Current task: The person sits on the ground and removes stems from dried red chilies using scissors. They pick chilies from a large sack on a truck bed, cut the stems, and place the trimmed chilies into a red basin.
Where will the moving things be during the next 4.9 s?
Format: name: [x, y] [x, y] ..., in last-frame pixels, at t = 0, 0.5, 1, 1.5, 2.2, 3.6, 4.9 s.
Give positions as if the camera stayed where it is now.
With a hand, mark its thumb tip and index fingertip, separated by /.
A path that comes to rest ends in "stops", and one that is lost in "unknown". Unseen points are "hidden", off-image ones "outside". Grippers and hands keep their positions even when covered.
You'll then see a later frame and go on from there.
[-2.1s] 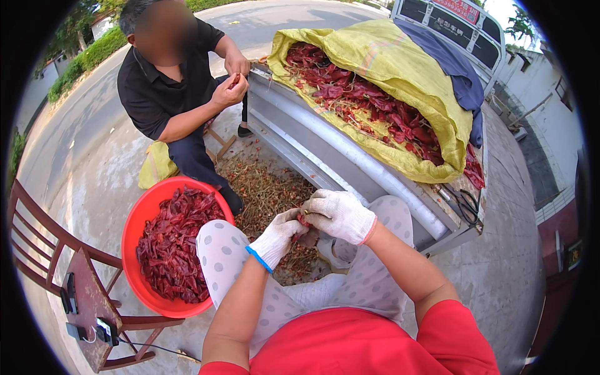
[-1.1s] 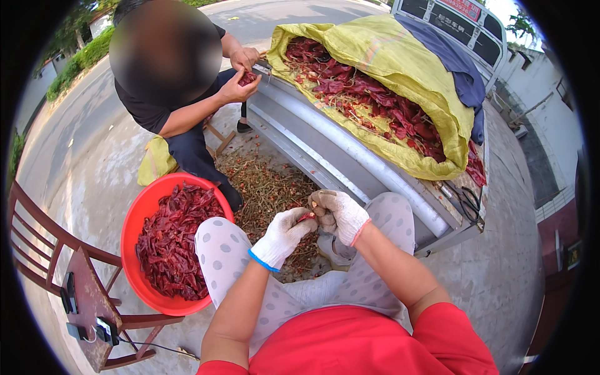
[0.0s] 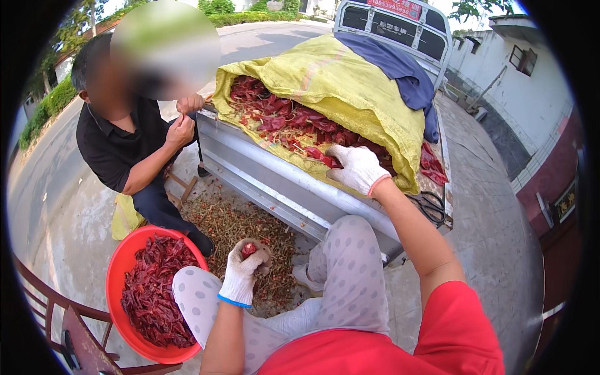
dried red chili: [330, 161] [272, 248] [257, 250] [265, 252] [269, 255] [252, 247] [264, 274]
dried red chili: hidden hidden hidden hidden hidden [346, 157] [253, 247]
left hand: [261, 255]/[258, 250] [270, 258]/[263, 247] [272, 257]/[266, 239] [277, 257]/[276, 251] [274, 262]/[271, 251] [264, 248]/[261, 243] [265, 248]/[266, 246]
right hand: [333, 167]/[335, 154] [276, 258]/[276, 245] [270, 253]/[267, 247] [269, 238]/[266, 243] [275, 234]/[275, 245] [348, 163]/[353, 153] [273, 246]/[268, 239]

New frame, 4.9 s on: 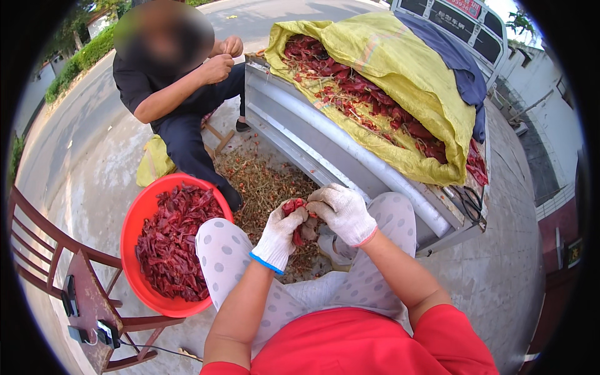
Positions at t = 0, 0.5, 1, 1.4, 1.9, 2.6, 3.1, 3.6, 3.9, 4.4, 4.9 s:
dried red chili: [292, 206] [295, 206] [296, 207] [285, 208] [151, 212] hidden hidden hidden hidden hidden hidden
dried red chili: hidden hidden hidden hidden hidden [411, 108] [310, 198] [322, 197] [317, 206] [323, 185] [301, 216]
dried red chili: hidden hidden hidden hidden hidden [399, 112] [296, 200] [295, 205] [294, 208] [293, 213] [286, 218]
left hand: [304, 210]/[305, 208] [308, 213]/[308, 207] [303, 216]/[302, 208] [292, 219]/[292, 209] [162, 213]/[155, 206] [259, 194]/[243, 171] [300, 205]/[300, 190] [295, 214]/[300, 202] [303, 220]/[307, 205] [303, 225]/[304, 212] [308, 229]/[295, 208]
right hand: [315, 208]/[311, 201] [313, 210]/[308, 202] [311, 190]/[306, 200] [324, 159]/[321, 157] [430, 151]/[428, 144] [400, 120]/[400, 116] [303, 211]/[304, 194] [302, 206]/[301, 203] [298, 211]/[301, 203] [304, 192]/[308, 196] [296, 231]/[300, 212]

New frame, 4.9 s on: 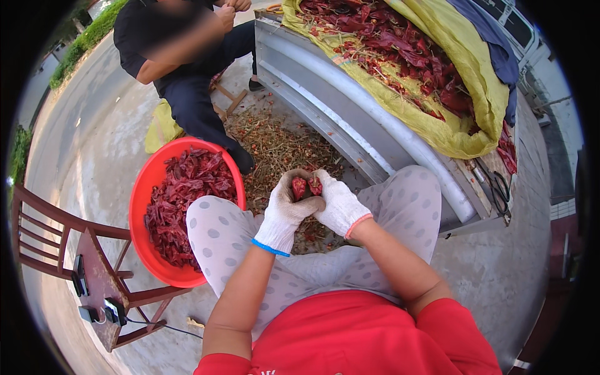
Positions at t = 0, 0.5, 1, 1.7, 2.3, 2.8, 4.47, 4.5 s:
dried red chili: [315, 187] [296, 190] [296, 198] [269, 189] [248, 193] [241, 192] hidden hidden
dried red chili: [298, 187] [309, 212] [287, 207] [254, 199] [237, 197] [233, 198] hidden hidden
dried red chili: hidden hidden hidden hidden hidden hidden [441, 86] [431, 98]
left hand: [322, 202]/[308, 177] [309, 197]/[307, 180] [310, 204]/[309, 192] [280, 199]/[280, 190] [256, 192]/[255, 201] [244, 192]/[251, 200] [279, 170]/[289, 164] [283, 169]/[297, 167]
right hand: [309, 203]/[314, 181] [315, 197]/[305, 177] [307, 187]/[303, 182] [323, 194]/[327, 188] [313, 246]/[314, 246] [305, 219]/[305, 218] [443, 98]/[445, 83] [431, 108]/[433, 91]

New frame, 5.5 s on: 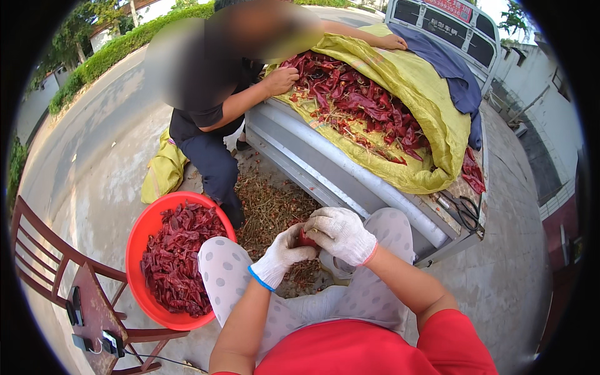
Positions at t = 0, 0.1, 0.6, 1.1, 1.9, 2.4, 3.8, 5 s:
dried red chili: [306, 238] [303, 239] [303, 238] [304, 234] [289, 232] [279, 230] [301, 257] [301, 258]
dried red chili: hidden hidden hidden hidden hidden [398, 132] [295, 229] [297, 229]
left hand: [314, 253]/[314, 230] [314, 249]/[311, 222] [308, 246]/[309, 242] [314, 244]/[312, 229] [274, 224]/[278, 224] [293, 232]/[292, 227] [313, 238]/[311, 225] [312, 233]/[310, 224]
right hand: [311, 237]/[309, 232] [308, 236]/[307, 230] [309, 221]/[302, 224] [313, 212]/[308, 211] [338, 181]/[333, 169] [404, 131]/[402, 127] [307, 226]/[307, 221] [318, 228]/[320, 224]

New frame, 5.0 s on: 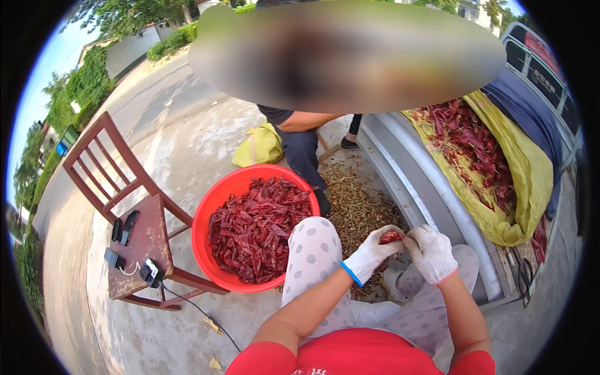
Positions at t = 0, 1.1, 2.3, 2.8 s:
left hand: [401, 246]/[401, 238] [391, 248]/[394, 237] [270, 227]/[250, 219] [437, 236]/[436, 213]
right hand: [410, 243]/[412, 240] [410, 245]/[411, 239] [504, 166]/[505, 161] [446, 222]/[443, 215]

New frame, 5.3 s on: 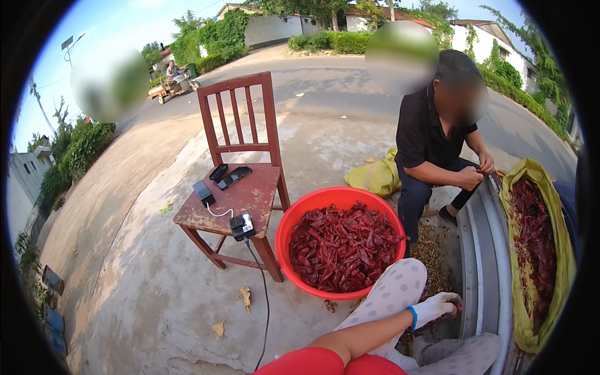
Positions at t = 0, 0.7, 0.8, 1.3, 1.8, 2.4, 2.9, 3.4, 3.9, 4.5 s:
black-handled scissors: hidden [461, 352] [461, 354] [460, 356] [455, 354] [439, 350] [452, 343] [456, 359] [456, 363] [454, 365]
dried red chili: [457, 306] [445, 314] [445, 315] [443, 318] [440, 316] [442, 309] [442, 312] [438, 318] [437, 323] [435, 328]
left hand: [453, 310]/[458, 309] [438, 315]/[450, 313] [438, 318]/[450, 316] [436, 319]/[446, 318] [433, 317]/[443, 317] [437, 310]/[438, 311] [438, 311]/[435, 320] [436, 316]/[440, 317] [431, 322]/[438, 323] [431, 327]/[435, 329]
right hand: outside/[510, 368] [468, 361]/[447, 373] [468, 361]/outside [469, 357]/outside [471, 352]/outside [459, 358]/[427, 370] [438, 354]/[441, 353] [445, 373]/[454, 372] [453, 372]/outside [458, 366]/outside

